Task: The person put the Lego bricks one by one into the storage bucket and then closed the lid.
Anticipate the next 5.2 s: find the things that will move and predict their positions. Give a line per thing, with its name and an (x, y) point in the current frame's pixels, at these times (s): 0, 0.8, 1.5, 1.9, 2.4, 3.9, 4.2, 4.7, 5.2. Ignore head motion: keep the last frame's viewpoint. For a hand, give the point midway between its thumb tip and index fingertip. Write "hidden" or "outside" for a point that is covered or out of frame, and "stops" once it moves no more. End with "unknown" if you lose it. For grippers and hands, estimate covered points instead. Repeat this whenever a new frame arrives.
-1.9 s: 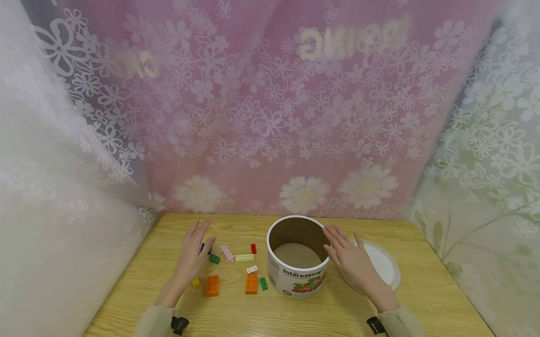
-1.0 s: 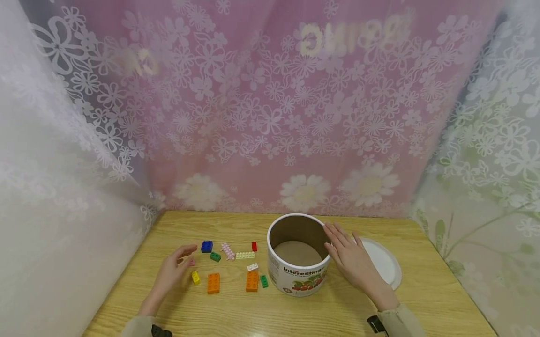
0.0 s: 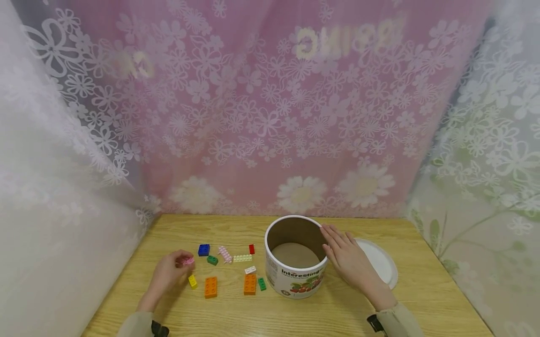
small bright pink Lego brick: (188, 261) (206, 246) (237, 243) (254, 236) (279, 233) (306, 237) (294, 252) stops
left hand: (199, 260) (217, 246) (247, 242) (264, 237) (287, 233) (315, 238) (315, 232) (310, 221) (296, 215)

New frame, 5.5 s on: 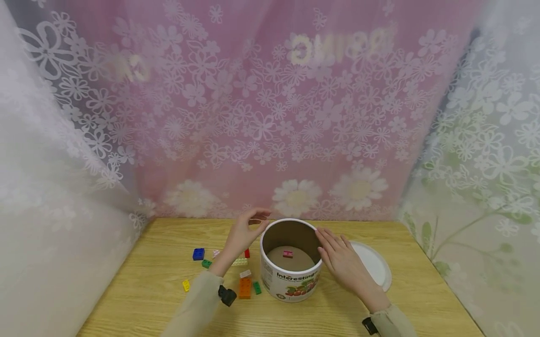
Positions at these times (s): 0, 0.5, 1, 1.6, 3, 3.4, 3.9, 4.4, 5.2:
small yellow Lego brick: (186, 285) (186, 285) (186, 285) (186, 285) (189, 281) (193, 265) (201, 256) (214, 248) (240, 238)
left hand: (276, 217) (247, 224) (220, 237) (207, 266) (201, 280) (206, 263) (213, 255) (225, 248) (251, 239)

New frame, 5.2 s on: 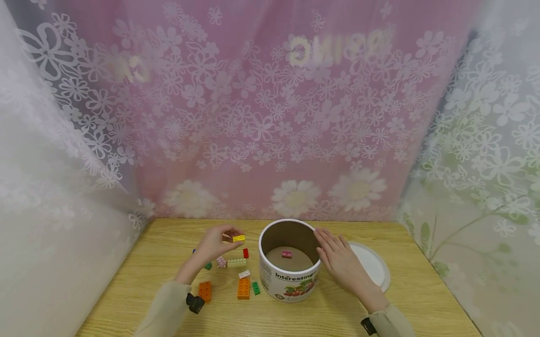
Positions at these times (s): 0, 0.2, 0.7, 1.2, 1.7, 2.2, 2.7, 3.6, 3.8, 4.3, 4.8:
small yellow Lego brick: (239, 238) (247, 236) (265, 231) (282, 233) (294, 235) (298, 240) (299, 256) stops
left hand: (250, 239) (258, 236) (275, 233) (293, 235) (304, 236) (307, 241) (311, 238) (296, 225) (287, 223) (262, 222) (235, 228)

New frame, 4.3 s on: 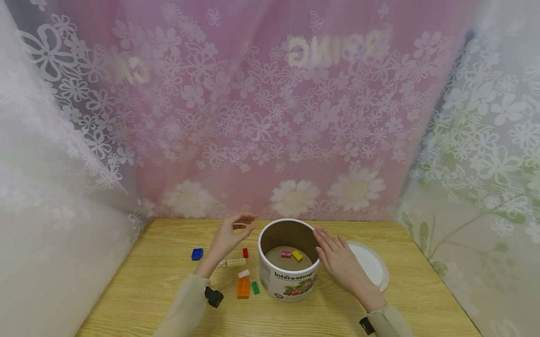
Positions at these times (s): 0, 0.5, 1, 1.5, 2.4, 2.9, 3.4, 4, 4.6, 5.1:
blue square Lego brick: (197, 254) (197, 254) (197, 254) (197, 254) (198, 250) (208, 241) (215, 237) (226, 232) (243, 227) (263, 227)
left hand: (261, 222) (234, 228) (215, 238) (207, 246) (208, 250) (217, 241) (225, 236) (236, 232) (253, 228) (273, 228)

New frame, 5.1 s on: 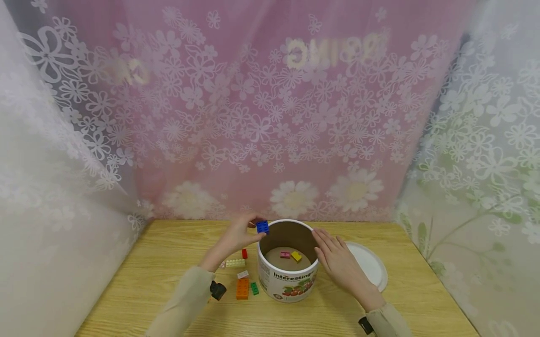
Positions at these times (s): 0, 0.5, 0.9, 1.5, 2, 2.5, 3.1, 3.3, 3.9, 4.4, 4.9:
blue square Lego brick: (262, 227) (278, 233) (285, 237) (290, 240) (269, 261) stops
left hand: (272, 228) (287, 233) (294, 237) (298, 240) (296, 230) (286, 221) (256, 219) (246, 222) (226, 242) (219, 257) (215, 267)

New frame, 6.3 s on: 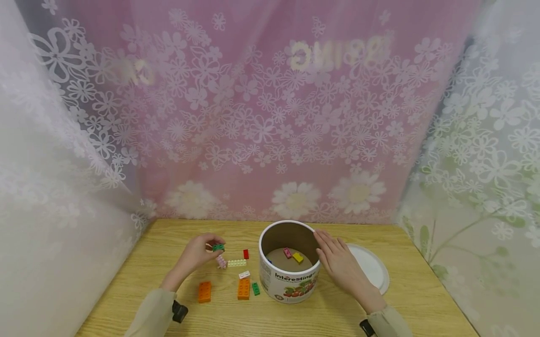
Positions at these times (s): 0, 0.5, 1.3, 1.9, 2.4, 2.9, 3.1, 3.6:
small dark green Lego brick: (218, 248) (229, 241) (257, 231) (278, 231) (286, 235) (287, 239) (277, 264) (277, 264)
left hand: (230, 248) (243, 241) (269, 231) (290, 232) (296, 236) (296, 237) (296, 234) (286, 223)

